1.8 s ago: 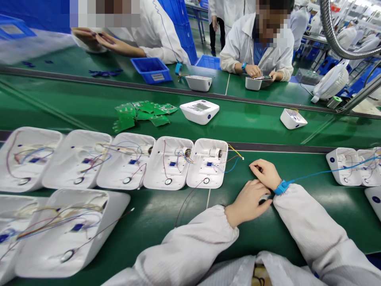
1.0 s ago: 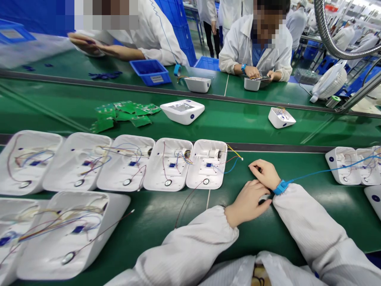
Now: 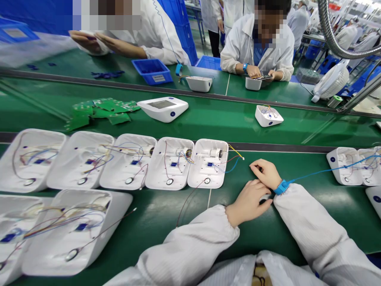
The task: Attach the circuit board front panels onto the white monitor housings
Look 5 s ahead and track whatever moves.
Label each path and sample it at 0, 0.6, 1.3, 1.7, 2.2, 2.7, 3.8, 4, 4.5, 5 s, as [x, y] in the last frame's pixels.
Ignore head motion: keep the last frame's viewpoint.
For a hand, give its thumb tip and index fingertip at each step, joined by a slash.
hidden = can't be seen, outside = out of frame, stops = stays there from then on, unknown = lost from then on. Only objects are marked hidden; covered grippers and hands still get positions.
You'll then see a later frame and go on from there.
white monitor housing with wires: [268, 116] [268, 116] [268, 116] [268, 116] [232, 111] [245, 119] [326, 164] stops
right hand: [252, 167]/[250, 169] [252, 167]/[250, 169] [252, 167]/[250, 169] [258, 153]/[256, 150] [243, 128]/[243, 120] [249, 132]/[248, 132] [290, 167]/[289, 165] [254, 166]/[254, 166] [249, 165]/[249, 166] [249, 165]/[249, 166]

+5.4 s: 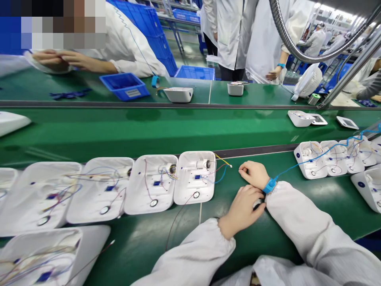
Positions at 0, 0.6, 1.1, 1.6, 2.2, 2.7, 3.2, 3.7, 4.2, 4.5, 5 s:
white monitor housing with wires: [300, 118] [300, 118] [300, 118] [300, 118] [300, 118] [300, 118] [258, 117] [265, 172] [268, 196] [269, 203] [269, 211]
front panel with circuit board: [318, 120] [318, 120] [318, 120] [318, 120] [318, 120] [318, 120] [318, 120] [318, 120] [318, 120] [253, 120] [282, 177]
left hand: [264, 205]/[266, 201] [265, 205]/[267, 201] [265, 205]/[266, 201] [265, 205]/[267, 201] [265, 205]/[267, 201] [265, 204]/[266, 201] [265, 204]/[266, 201] [241, 180]/[242, 171] [250, 187]/[258, 180] [255, 187]/[261, 186] [255, 184]/[255, 182]
right hand: [241, 170]/[240, 172] [241, 171]/[240, 172] [241, 171]/[240, 172] [241, 170]/[240, 172] [242, 168]/[241, 170] [265, 135]/[271, 123] [265, 130]/[267, 121] [285, 160]/[286, 169] [270, 140]/[265, 139] [263, 132]/[258, 125] [299, 170]/[299, 153]

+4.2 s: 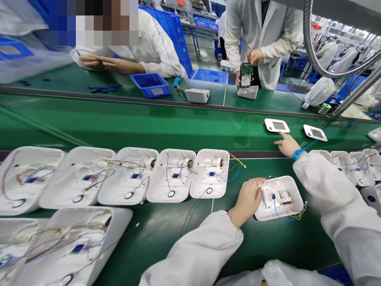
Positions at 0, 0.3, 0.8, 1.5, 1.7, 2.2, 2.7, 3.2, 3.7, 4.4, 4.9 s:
white monitor housing with wires: [279, 198] [279, 205] [281, 212] stops
front panel with circuit board: [277, 126] [274, 125] [296, 176] [224, 169] [202, 167] [239, 186] [246, 195] [251, 194] [257, 194] [254, 194] [253, 195]
left hand: [259, 189]/[267, 182] [265, 189]/[270, 189] [266, 185]/[265, 184] [225, 182]/[234, 160] [181, 175]/[226, 147] [237, 198]/[259, 171] [241, 209]/[262, 182] [247, 213]/[262, 191] [245, 212]/[260, 192] [250, 204]/[262, 196] [258, 214]/[263, 196]
right hand: [279, 145]/[275, 144] [273, 137]/[268, 130] [312, 176]/[312, 160] [257, 192]/[260, 187] [248, 205]/[246, 208] unknown

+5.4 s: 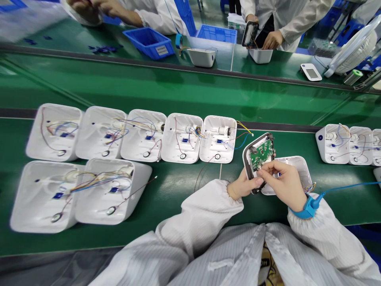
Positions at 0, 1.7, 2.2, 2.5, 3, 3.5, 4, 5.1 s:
right hand: [259, 171]/[260, 175] [260, 181]/[260, 175] [309, 179]/[313, 170] [306, 185]/[305, 185] [285, 182]/[286, 179] [283, 160]/[284, 155] [278, 159]/[279, 162] [275, 165]/[275, 168]

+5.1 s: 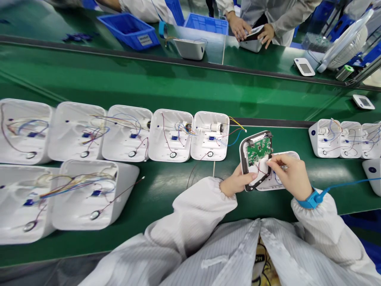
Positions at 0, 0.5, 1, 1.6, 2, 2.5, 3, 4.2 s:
front panel with circuit board: [257, 160] [258, 162] [260, 163] [275, 170] [272, 158] [258, 157] [262, 154] [264, 153]
left hand: [258, 176]/[263, 161] [260, 179]/[266, 164] [258, 180]/[266, 164] [235, 151]/[257, 148] [269, 192]/[264, 142] [261, 194]/[257, 147] [258, 181]/[265, 144] [261, 177]/[269, 147]
right hand: [269, 161]/[269, 164] [268, 161]/[267, 165] [268, 164]/[272, 139] [285, 171]/[289, 164] [267, 172]/[263, 174] [266, 158]/[268, 155] [265, 156]/[264, 159] [266, 154]/[267, 161]

